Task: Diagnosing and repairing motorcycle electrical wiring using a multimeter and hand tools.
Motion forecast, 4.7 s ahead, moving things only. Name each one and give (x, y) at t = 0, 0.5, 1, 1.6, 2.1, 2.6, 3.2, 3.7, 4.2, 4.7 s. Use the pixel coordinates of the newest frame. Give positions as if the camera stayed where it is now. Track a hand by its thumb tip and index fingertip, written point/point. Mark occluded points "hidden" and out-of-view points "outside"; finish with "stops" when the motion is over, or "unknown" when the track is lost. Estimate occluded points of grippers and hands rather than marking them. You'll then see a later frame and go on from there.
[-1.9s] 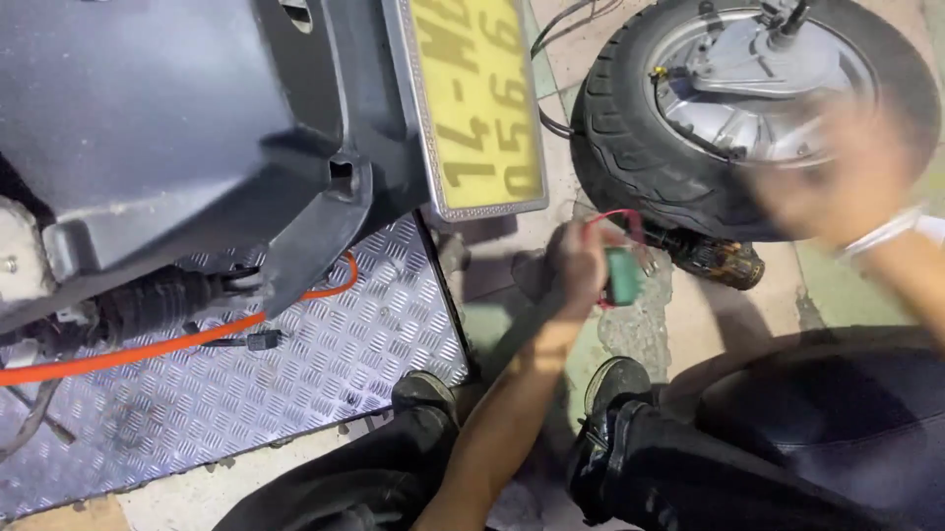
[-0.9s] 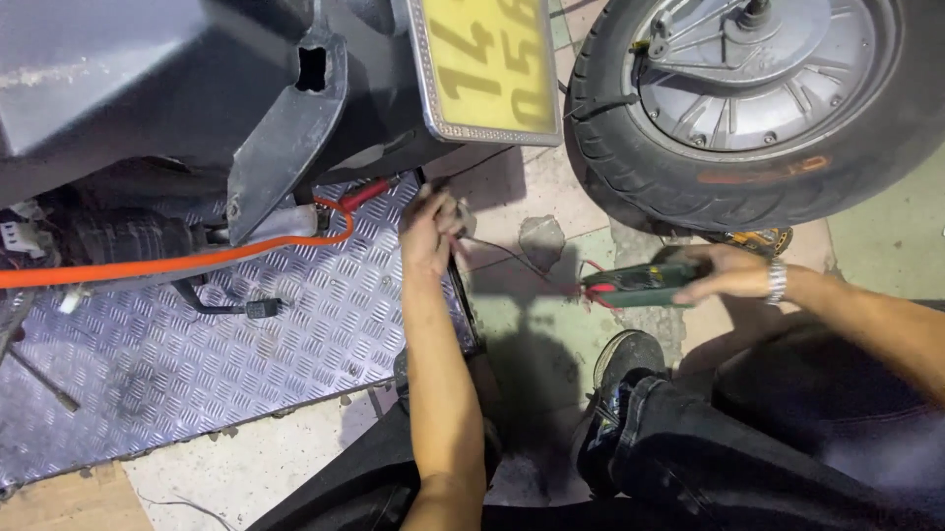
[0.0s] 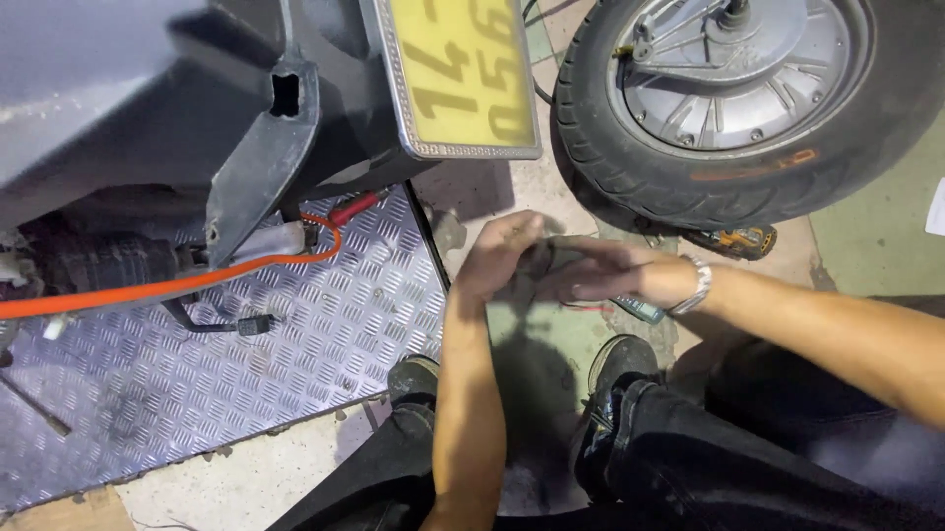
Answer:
black test probe with lead: (543, 251) (755, 361) (766, 274) (768, 270) (897, 301) (694, 261) (793, 292) (698, 302) (729, 284) (727, 283)
motor cable with white connector: (537, 81) (537, 81) (582, 16) (660, 213) (659, 220) (638, 244) (644, 220) (644, 223) (656, 217) (656, 223)
left hand: (546, 229)/(558, 237) (539, 131)/(523, 117) (592, 32)/(557, 52) (681, 245)/(649, 237) (651, 246)/(653, 235) (695, 295)/(689, 281) (684, 281)/(685, 257) (667, 309)/(657, 253) (670, 283)/(676, 264) (672, 297)/(680, 271)
right hand: (585, 302)/(540, 251) (675, 325)/(687, 325) (760, 325)/(751, 356) (774, 272)/(810, 329) (821, 357)/(789, 317) (654, 334)/(655, 348) (758, 261)/(747, 241) (670, 276)/(682, 268) (701, 266)/(728, 244) (694, 262)/(727, 241)

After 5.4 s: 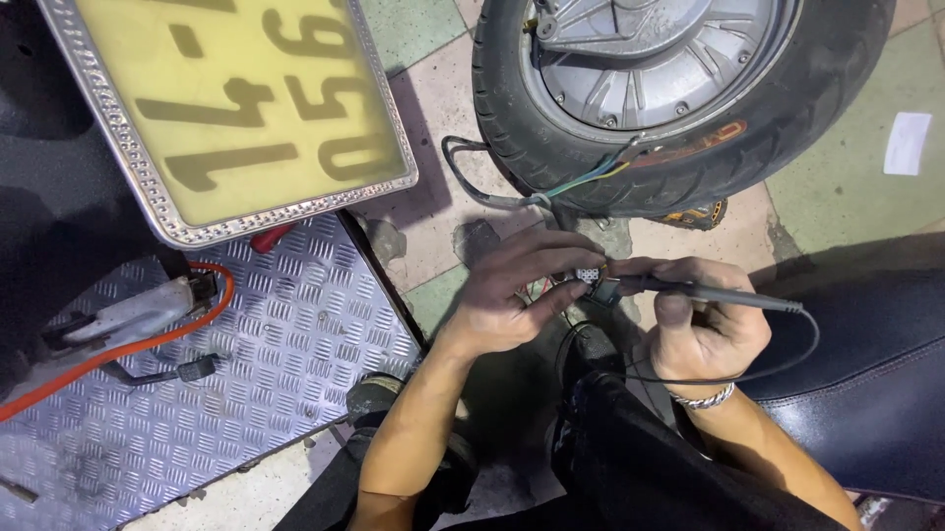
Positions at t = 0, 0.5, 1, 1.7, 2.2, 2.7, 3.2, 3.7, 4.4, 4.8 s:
red test probe with lead: hidden hidden hidden hidden hidden hidden (567, 297) (562, 288) (556, 275) (529, 294)
black test probe with lead: (706, 292) (695, 278) (692, 268) (674, 238) (680, 222) (678, 211) (666, 208) (644, 210) (694, 268) (704, 269)
motor cable with white connector: (549, 207) (551, 214) (553, 226) (548, 211) (559, 209) (560, 209) (556, 211) (557, 211) (575, 226) (583, 232)
left hand: (588, 284)/(599, 257) (576, 263)/(584, 224) (563, 255)/(570, 228) (596, 286)/(603, 260) (520, 233)/(516, 222) (546, 262)/(543, 252) (576, 305)/(588, 265) (568, 262)/(578, 244) (589, 254)/(586, 250) (595, 273)/(596, 275)
right hand: (666, 291)/(659, 276) (654, 272)/(651, 266) (664, 260)/(658, 257) (645, 228)/(635, 217) (661, 217)/(637, 219) (668, 210)/(642, 215) (664, 207)/(633, 212) (649, 207)/(622, 212) (612, 244)/(659, 229) (646, 244)/(678, 240)

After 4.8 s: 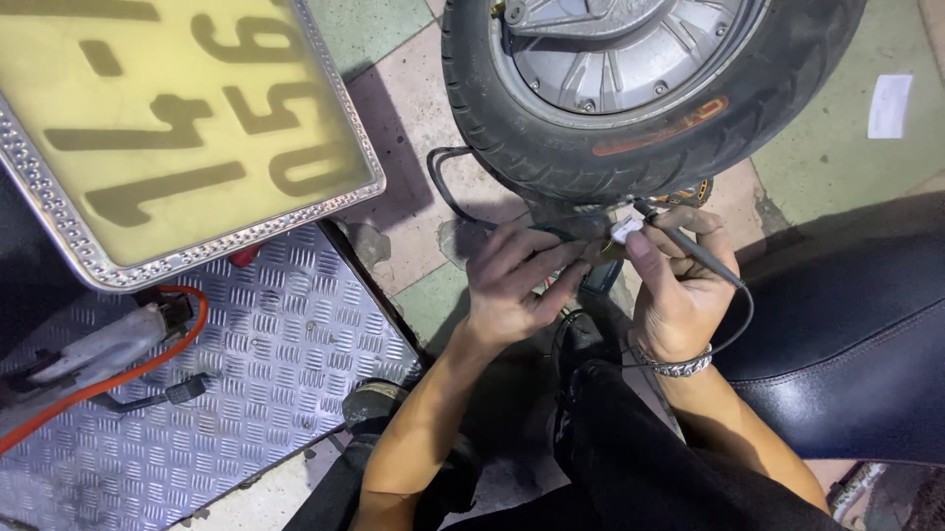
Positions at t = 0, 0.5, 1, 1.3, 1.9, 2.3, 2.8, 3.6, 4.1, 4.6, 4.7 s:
red test probe with lead: (520, 287) (506, 298) (526, 333) (563, 351) (562, 259) (549, 266) (510, 241) (493, 251) (494, 242) (502, 249) (504, 250)
black test probe with lead: (694, 251) (694, 226) (692, 222) (690, 217) (684, 220) (662, 232) (642, 246) (603, 283) (600, 293) (598, 295) (593, 297)
motor cable with white connector: (569, 221) (547, 205) (549, 211) (547, 209) (546, 212) (543, 214) (551, 212) (553, 224) (545, 235) stops
left hand: (583, 263)/(585, 266) (513, 379)/(517, 354) (488, 350)/(515, 333) (492, 331)/(525, 337) (480, 317)/(509, 298) (567, 283)/(579, 269) (499, 233)/(524, 229) (506, 252)/(523, 247) (531, 246)/(540, 242) (543, 266)/(547, 262) (543, 273)/(545, 269)
right hand: (633, 230)/(666, 222) (618, 212)/(650, 192) (616, 201)/(644, 184) (616, 199)/(643, 182) (613, 207)/(637, 188) (610, 221)/(629, 200) (589, 236)/(611, 211) (555, 286)/(576, 246) (553, 293)/(566, 256) stops

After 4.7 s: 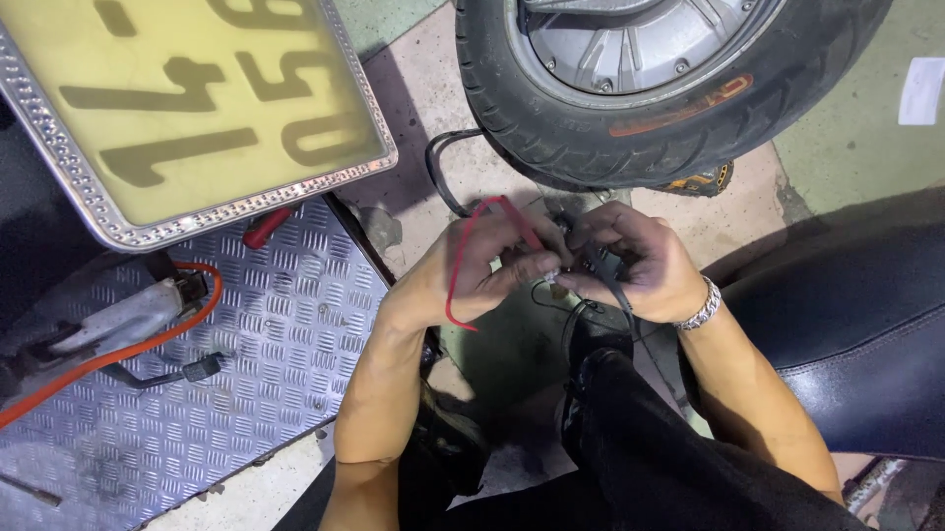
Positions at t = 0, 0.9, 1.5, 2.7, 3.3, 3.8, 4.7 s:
red test probe with lead: (520, 224) (508, 194) (501, 196) (521, 217) (495, 254) (501, 276) (544, 316)
black test probe with lead: (608, 277) (716, 277) (685, 284) (668, 301) (619, 294) (585, 297) (667, 295)
motor cable with white connector: (558, 218) (563, 211) (563, 201) (564, 199) (541, 203) (520, 179) (520, 170)
left hand: (559, 247)/(561, 244) (551, 218)/(572, 220) (535, 211)/(559, 213) (570, 226)/(586, 221) (563, 252)/(572, 239) (531, 258)/(540, 250) (583, 250)/(570, 266)
right hand: (566, 276)/(579, 235) (692, 260)/(677, 222) (657, 269)/(653, 253) (626, 283)/(631, 269) (573, 255)/(599, 236) (583, 246)/(589, 263) (607, 262)/(622, 258)

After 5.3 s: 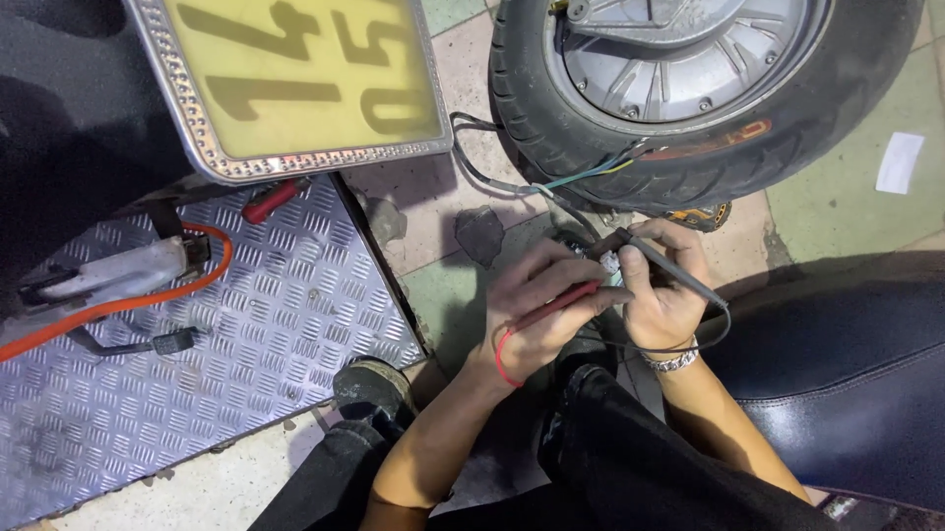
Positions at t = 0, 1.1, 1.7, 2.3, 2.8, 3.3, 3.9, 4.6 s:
red test probe with lead: (555, 305) (563, 295) (561, 292) (568, 295) (530, 290) (538, 300) (559, 332) (555, 326)
black test probe with lead: (675, 270) (668, 248) (663, 248) (662, 265) (674, 272) (658, 307) (652, 306) (678, 287)
motor cable with white connector: (549, 193) (550, 168) (550, 165) (546, 169) (544, 152) (541, 152) (539, 146) (542, 143)
left hand: (619, 280)/(600, 277) (598, 277)/(590, 259) (601, 274)/(596, 255) (604, 275)/(605, 261) (572, 270)/(571, 256) (589, 266)/(586, 253) (610, 265)/(603, 259) (608, 262)/(592, 259)
right hand: (631, 243)/(640, 230) (642, 217)/(659, 206) (640, 217)/(659, 205) (633, 220)/(658, 219) (639, 239)/(655, 234) (611, 272)/(620, 260) (611, 265)/(615, 251) (634, 263)/(634, 255)

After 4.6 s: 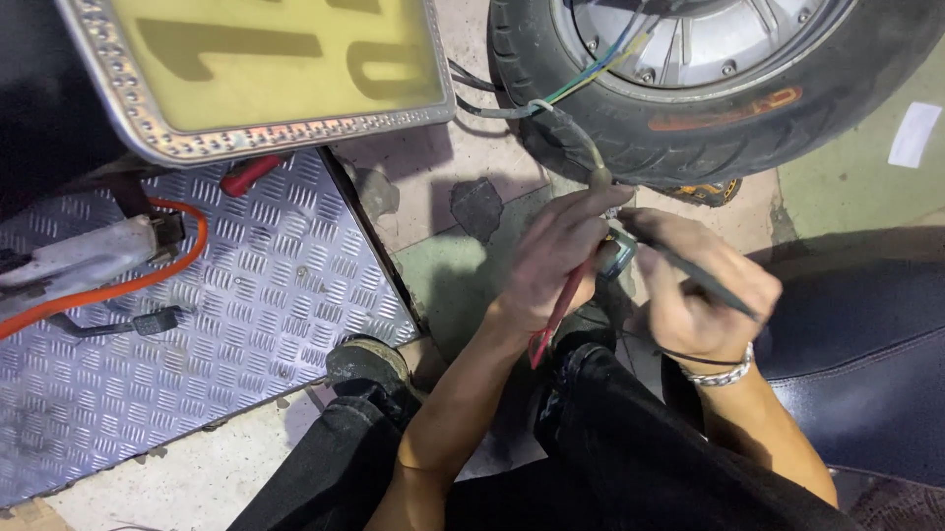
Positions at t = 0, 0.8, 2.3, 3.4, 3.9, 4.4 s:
green digital multimeter: (611, 255) (593, 240) (581, 228) stops
red test probe with lead: (560, 310) (505, 227) (500, 267) (514, 293) (529, 303) (540, 299)
black test probe with lead: (694, 271) hidden (702, 283) (633, 279) (624, 284) (643, 276)
motor cable with white connector: (549, 111) (524, 65) (518, 75) (526, 88) stops
left hand: (617, 243)/(600, 240) (554, 197)/(551, 179) (539, 225)/(530, 220) (562, 234)/(552, 227) (570, 236)/(575, 217) (585, 231)/(581, 215)
right hand: (648, 245)/(648, 236) (566, 305)/(580, 298) (664, 254)/(680, 235) (595, 250)/(606, 231) (584, 245)/(590, 233) (602, 241)/(603, 226)

